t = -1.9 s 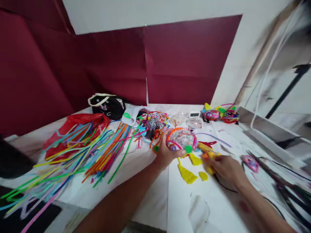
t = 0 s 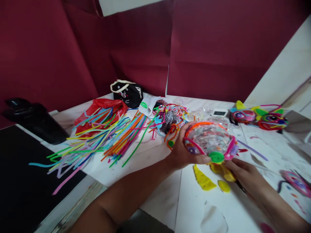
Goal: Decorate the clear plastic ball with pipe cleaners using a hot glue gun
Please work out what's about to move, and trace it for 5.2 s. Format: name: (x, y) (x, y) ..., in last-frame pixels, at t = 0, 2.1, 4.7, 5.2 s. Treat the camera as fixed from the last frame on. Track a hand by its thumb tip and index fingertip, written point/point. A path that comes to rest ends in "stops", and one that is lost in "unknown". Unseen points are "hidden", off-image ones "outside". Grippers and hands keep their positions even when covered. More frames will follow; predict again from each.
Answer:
clear plastic ball decorated with pipe cleaners: (209, 141) (213, 152) (208, 146) (209, 146)
yellow hot glue gun: (225, 170) outside hidden (283, 182)
left hand: (213, 164)/(196, 124) (212, 175)/(206, 131) (204, 161)/(212, 132) (204, 159)/(210, 130)
right hand: (217, 164)/(221, 165) (278, 168)/(275, 166) unknown

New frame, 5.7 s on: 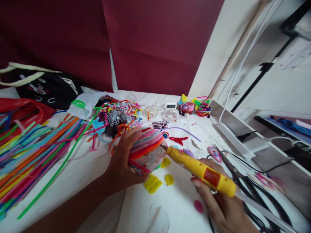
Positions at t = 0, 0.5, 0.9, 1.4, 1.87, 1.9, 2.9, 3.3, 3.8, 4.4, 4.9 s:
clear plastic ball decorated with pipe cleaners: (147, 151) (147, 150) (146, 151) (147, 149) (132, 133) (132, 133) (122, 126) (116, 124) (117, 125) (121, 126) (113, 123)
yellow hot glue gun: (202, 172) (201, 176) (203, 170) (196, 176) (197, 156) (195, 157) (172, 189) (156, 145) (172, 176) stops
lavender pipe cleaner: (185, 130) (185, 130) (185, 130) (185, 130) (185, 130) (185, 130) (185, 130) (185, 130) (185, 130) (170, 126) (159, 123)
left hand: (148, 165)/(143, 134) (148, 165)/(141, 133) (147, 165)/(139, 131) (148, 163)/(140, 128) (144, 151)/(115, 114) (143, 150)/(114, 113) (137, 145)/(100, 109) (132, 142)/(92, 106) (133, 141)/(95, 108) (133, 143)/(97, 109) (126, 136)/(89, 108)
right hand: (198, 181)/(194, 168) (197, 184)/(191, 170) (199, 180)/(195, 166) (194, 188)/(191, 176) (192, 167)/(193, 168) (190, 169)/(192, 170) (179, 203)/(171, 205) (154, 152)/(152, 154) (173, 188)/(177, 191) (162, 131)/(162, 126) (159, 127)/(159, 122)

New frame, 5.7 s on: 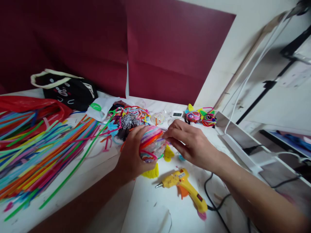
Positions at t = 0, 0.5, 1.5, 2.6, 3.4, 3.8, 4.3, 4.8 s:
clear plastic ball decorated with pipe cleaners: (152, 144) (152, 146) (154, 149) (157, 149) (158, 150) (159, 151) stops
lavender pipe cleaner: (163, 138) (160, 142) (163, 145) (170, 143) (173, 144) (175, 145) stops
left hand: (153, 155)/(149, 128) (152, 158)/(152, 133) (154, 161)/(158, 146) (156, 163)/(159, 150) (157, 166)/(160, 152) (158, 167)/(160, 152) (158, 170)/(159, 152) (158, 171)/(159, 154)
right hand: (170, 139)/(163, 141) (165, 142)/(160, 146) (169, 147)/(165, 143) (174, 145)/(175, 141) (170, 148)/(176, 143) (171, 149)/(177, 142) (177, 147)/(177, 143) (178, 147)/(177, 144)

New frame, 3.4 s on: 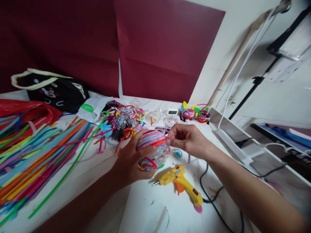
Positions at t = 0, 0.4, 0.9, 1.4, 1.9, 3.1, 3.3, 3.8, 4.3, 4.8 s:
clear plastic ball decorated with pipe cleaners: (153, 150) (153, 150) (155, 152) (154, 153) (155, 154) (154, 152) (153, 152) (152, 154) (151, 154) (146, 149)
lavender pipe cleaner: (168, 142) (169, 143) (171, 143) (171, 143) (171, 144) (170, 141) (169, 139) (173, 138) (173, 138) (169, 134)
left hand: (153, 165)/(154, 151) (153, 166)/(154, 151) (154, 169)/(153, 151) (153, 170)/(153, 153) (152, 170)/(153, 154) (152, 170)/(147, 147) (151, 170)/(145, 146) (154, 174)/(142, 145) (148, 176)/(134, 140) (140, 169)/(126, 134)
right hand: (164, 146)/(170, 141) (165, 147)/(172, 140) (171, 145)/(171, 141) (171, 145)/(171, 142) (171, 144)/(171, 143) (168, 139)/(172, 138) (166, 141)/(173, 137) (170, 143)/(177, 139) (171, 137)/(177, 140) (169, 134)/(173, 139)

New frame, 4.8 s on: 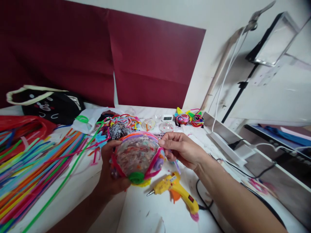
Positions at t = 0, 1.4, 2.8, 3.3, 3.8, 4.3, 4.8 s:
clear plastic ball decorated with pipe cleaners: (138, 159) (140, 160) (154, 179) (154, 180) (156, 181) (155, 183) (155, 185)
lavender pipe cleaner: (158, 142) (160, 145) (157, 157) (156, 157) (159, 160) stops
left hand: (133, 179)/(118, 145) (132, 181)/(122, 145) (146, 211)/(145, 159) (146, 214)/(144, 161) (148, 215)/(146, 162) (148, 218)/(146, 160) (150, 223)/(150, 159)
right hand: (158, 143)/(164, 146) (161, 148)/(165, 152) (176, 167)/(156, 159) (176, 167)/(156, 160) (178, 169)/(159, 161) (179, 171)/(159, 163) (178, 174)/(159, 165)

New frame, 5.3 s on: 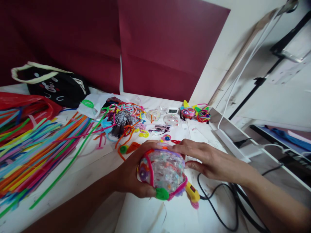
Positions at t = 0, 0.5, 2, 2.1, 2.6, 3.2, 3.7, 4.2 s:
clear plastic ball decorated with pipe cleaners: (163, 173) (163, 175) (162, 168) (159, 160) (154, 146) (148, 141) stops
yellow hot glue gun: (192, 192) (192, 192) (192, 192) (192, 192) (176, 173) (185, 175) (214, 145) (215, 140)
lavender pipe cleaner: (168, 151) (168, 153) (174, 150) (172, 145) (170, 142) (160, 129) (158, 128) (156, 128)
left hand: (155, 206)/(160, 148) (157, 212)/(164, 150) (155, 194)/(160, 148) (153, 185)/(157, 143) (155, 161)/(151, 132) (151, 154)/(144, 129) stops
right hand: (185, 166)/(168, 149) (185, 167)/(167, 152) (187, 164)/(173, 143) (192, 161)/(181, 143) (187, 189)/(186, 183) (204, 190)/(199, 179) (220, 163)/(207, 150) (196, 158)/(200, 155)

